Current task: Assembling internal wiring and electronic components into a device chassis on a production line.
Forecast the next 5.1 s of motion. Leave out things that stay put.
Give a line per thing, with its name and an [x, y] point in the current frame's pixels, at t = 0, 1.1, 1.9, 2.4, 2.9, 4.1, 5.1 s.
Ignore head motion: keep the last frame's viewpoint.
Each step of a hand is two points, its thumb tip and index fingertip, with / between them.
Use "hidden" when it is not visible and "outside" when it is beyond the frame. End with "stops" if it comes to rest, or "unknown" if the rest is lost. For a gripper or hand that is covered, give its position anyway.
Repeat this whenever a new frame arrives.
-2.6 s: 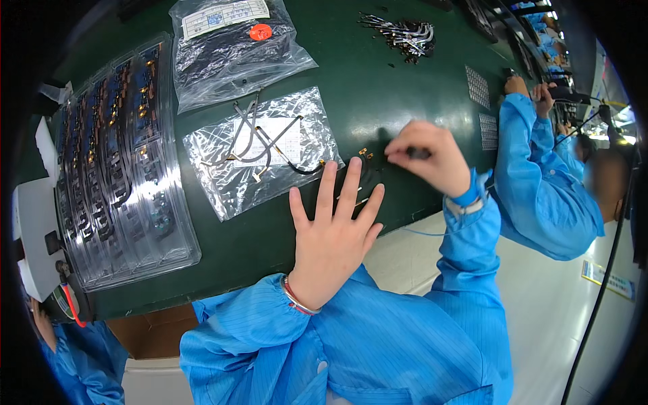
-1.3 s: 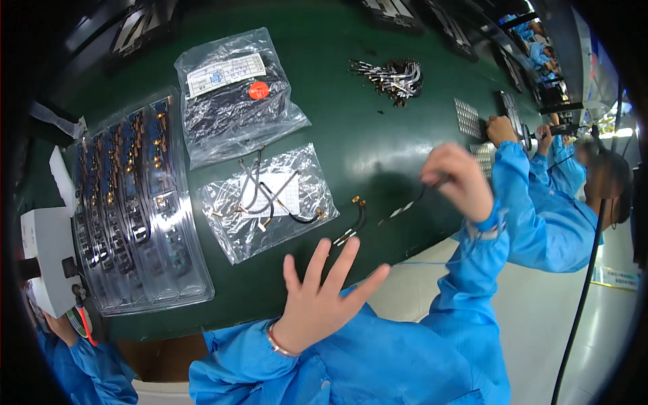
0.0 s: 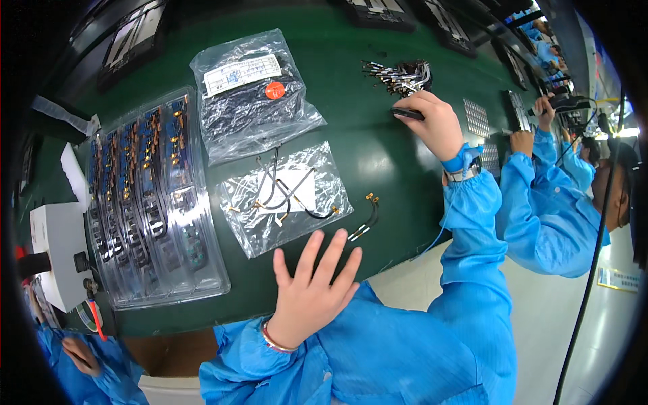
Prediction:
black tweezers: [408, 113] [413, 174] [384, 236] [379, 244] [394, 237] [438, 102] [345, 213]
short black cable with gold connector: [376, 219] hidden hidden hidden hidden [413, 121] hidden
left hand: [347, 281]/[354, 252] [369, 274]/[365, 230] [371, 269]/[365, 231] [373, 269]/[363, 229] unknown
right hand: [402, 115]/[397, 105] [403, 168]/[397, 156] [375, 219]/[373, 209] [381, 225]/[372, 209] [378, 228]/[372, 210] [432, 104]/[428, 93] [349, 203]/[341, 195]

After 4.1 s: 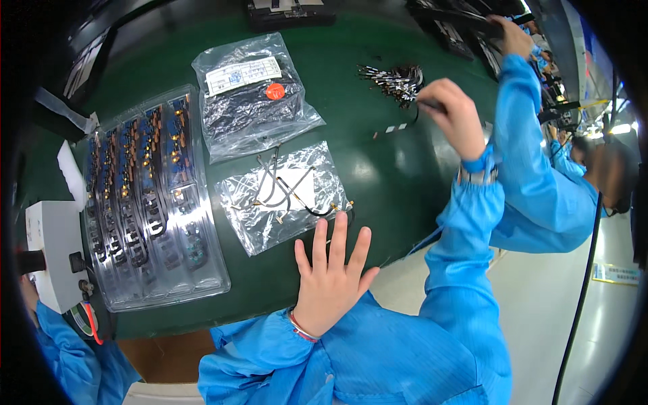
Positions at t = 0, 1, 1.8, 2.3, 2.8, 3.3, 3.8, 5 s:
black tweezers: [432, 104] [345, 212] [428, 153] [375, 195] [301, 224] [407, 169] [396, 183] [284, 230]
short black cable with gold connector: [312, 213] [313, 212] [405, 178] [362, 215] stops
short black cable with gold connector: hidden hidden hidden hidden [289, 206] [371, 175] [370, 229] hidden
left hand: [369, 270]/[362, 227] [320, 267]/[307, 231] [327, 257]/[307, 218] [350, 272]/[339, 230] [314, 264]/[292, 236] [312, 260]/[289, 226] [337, 270]/[328, 232] [308, 267]/[284, 232]
right hand: [426, 107]/[423, 96] [349, 202]/[341, 194] [413, 159]/[409, 148] [369, 193]/[363, 185] [299, 212]/[297, 203] [382, 172]/[375, 163] [379, 204]/[379, 203] [298, 205]/[282, 194]

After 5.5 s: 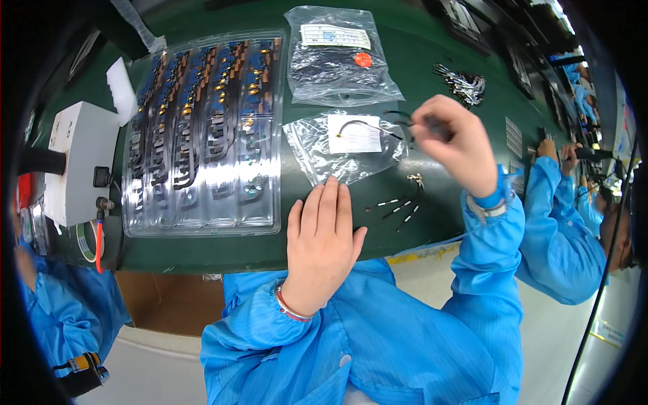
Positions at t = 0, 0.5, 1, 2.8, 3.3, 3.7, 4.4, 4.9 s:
black tweezers: [437, 128] [458, 183] [453, 187] [493, 185] [464, 168] [489, 195] [454, 183] [458, 181]
short black cable with gold connector: [400, 123] [431, 192] [425, 196] stops
short black cable with gold connector: [401, 113] [438, 183] [435, 196] stops
short black cable with gold connector: [364, 124] [364, 124] [364, 124] [474, 167] [451, 170] [475, 171] [439, 195] [426, 195]
left hand: [354, 230]/[343, 188] [401, 254]/[409, 213] [402, 255]/[413, 220] [393, 251]/[409, 223] [387, 256]/[410, 220] unknown
right hand: [415, 135]/[413, 118] [430, 190]/[429, 189] [448, 181]/[450, 169] [480, 175]/[481, 167] [467, 172]/[466, 162] [486, 196]/[486, 184] [448, 186]/[444, 182] [443, 179]/[438, 164]

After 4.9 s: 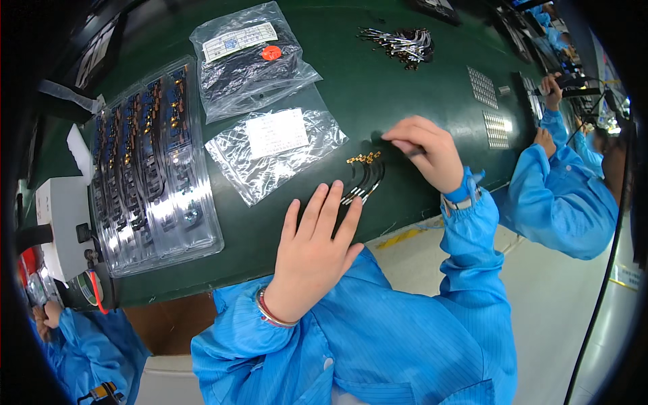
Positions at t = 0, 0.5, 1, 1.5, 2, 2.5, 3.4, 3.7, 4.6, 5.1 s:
black tweezers: [416, 151] [394, 253] [225, 304] [227, 300] [239, 288] [259, 286] [396, 81] [370, 71] [339, 135] [414, 108]
small clear bag with white label: [276, 145] [276, 145] [276, 145] [276, 145] [276, 145] [276, 145] [289, 186] [236, 203] hidden hidden
short black cable with gold connector: [351, 179] [351, 179] [353, 175] [386, 124] [354, 69] [357, 73] hidden hidden hidden hidden
short black cable with gold connector: [363, 179] [363, 179] [366, 174] [399, 125] [367, 71] [370, 72] hidden hidden hidden hidden
short black cable with gold connector: [369, 179] [369, 179] [372, 174] [405, 125] [373, 71] [376, 73] hidden hidden hidden hidden
short black cable with gold connector: [374, 177] [374, 177] [377, 174] [409, 124] [379, 71] [381, 74] hidden hidden hidden hidden
short black cable with gold connector: [378, 176] [378, 176] [380, 173] [413, 124] [382, 72] [384, 74] hidden hidden hidden hidden
short black cable with gold connector: [383, 174] [383, 174] [384, 171] [416, 125] [385, 72] [386, 75] hidden hidden hidden hidden
left hand: [349, 246]/[354, 199] [349, 270]/[339, 213] [193, 304]/[210, 279] [204, 295]/[222, 274] [221, 283]/[247, 258] [244, 284]/[274, 246] [290, 236]/[283, 216] [198, 246]/[201, 235] [119, 178]/[157, 137] [180, 12]/[184, 24]
right hand: [399, 153]/[387, 138] [383, 241]/[369, 211] [355, 267]/[336, 193] [378, 194]/[366, 137] [346, 122]/[336, 77] [391, 98]/[373, 67] [381, 96]/[374, 79] [356, 90]/[346, 72] [312, 137]/[322, 132] [326, 155]/[333, 158]

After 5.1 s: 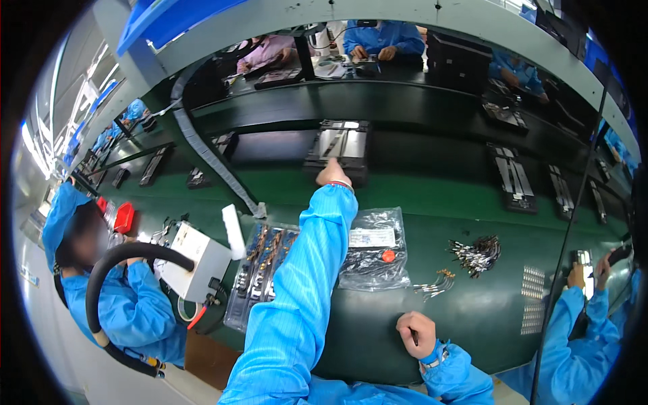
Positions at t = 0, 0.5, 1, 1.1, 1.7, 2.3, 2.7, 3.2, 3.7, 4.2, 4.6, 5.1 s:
black tweezers: [455, 312] [505, 301] [471, 346] [458, 348] [414, 297] [394, 281] [393, 280] [431, 334] outside [204, 361] [192, 369] [433, 320]
tablet chassis: [339, 147] [381, 289] [392, 350] [387, 349] [378, 351] stops
tiny black round part: hidden hidden hidden hidden hidden [360, 273] [362, 273] [336, 326] [300, 390] [184, 373] [171, 382] hidden
left hand: [323, 159]/[324, 169] [307, 292]/[311, 274] [340, 388]/[335, 355] [337, 384]/[336, 355] [372, 324]/[364, 298] [373, 311]/[363, 290] [373, 313]/[363, 291] [359, 333]/[360, 301] [265, 364]/[298, 335] [178, 365]/[178, 343] [177, 375]/[173, 357] [375, 355]/[382, 328]
right hand: [393, 328]/[396, 330] [497, 301]/[477, 280] [449, 349]/[456, 332] [444, 350]/[454, 333] [389, 298]/[385, 295] [378, 282]/[378, 269] [378, 281]/[378, 269] [411, 335]/[412, 322] outside/[314, 395] [193, 369]/[191, 363] [182, 376]/[179, 375] [412, 319]/[412, 312]

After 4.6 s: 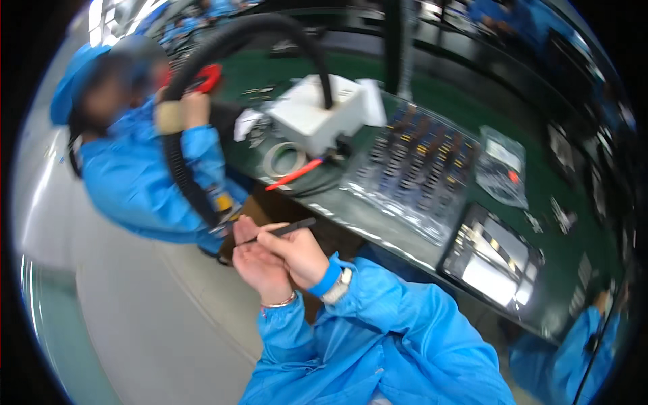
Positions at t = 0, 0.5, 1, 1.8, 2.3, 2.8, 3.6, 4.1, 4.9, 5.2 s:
black tweezers: [281, 231] [539, 241] [526, 248] [540, 290] [555, 307] [538, 299] [485, 251] [456, 281] [432, 285] [449, 283]
small circuit board with flex cable: hidden hidden hidden hidden hidden [431, 137] [459, 224] [442, 245] [407, 273] [428, 265]
left hand: [234, 247]/[237, 223] [498, 255]/[515, 225] [492, 244]/[505, 226] [460, 297]/[478, 283] [445, 167]/[446, 157] [430, 140]/[427, 133] [457, 244]/[466, 231] [425, 238]/[439, 234] [387, 253]/[390, 227] [411, 261]/[426, 247]
right hand: [261, 239]/[253, 238] [525, 235]/[524, 229] [512, 241]/[514, 233] [540, 291]/[539, 284] [546, 296]/[541, 299] [520, 284]/[514, 286] [455, 241]/[452, 234] [438, 262]/[442, 245] [409, 282]/[407, 270] [417, 273]/[423, 256]

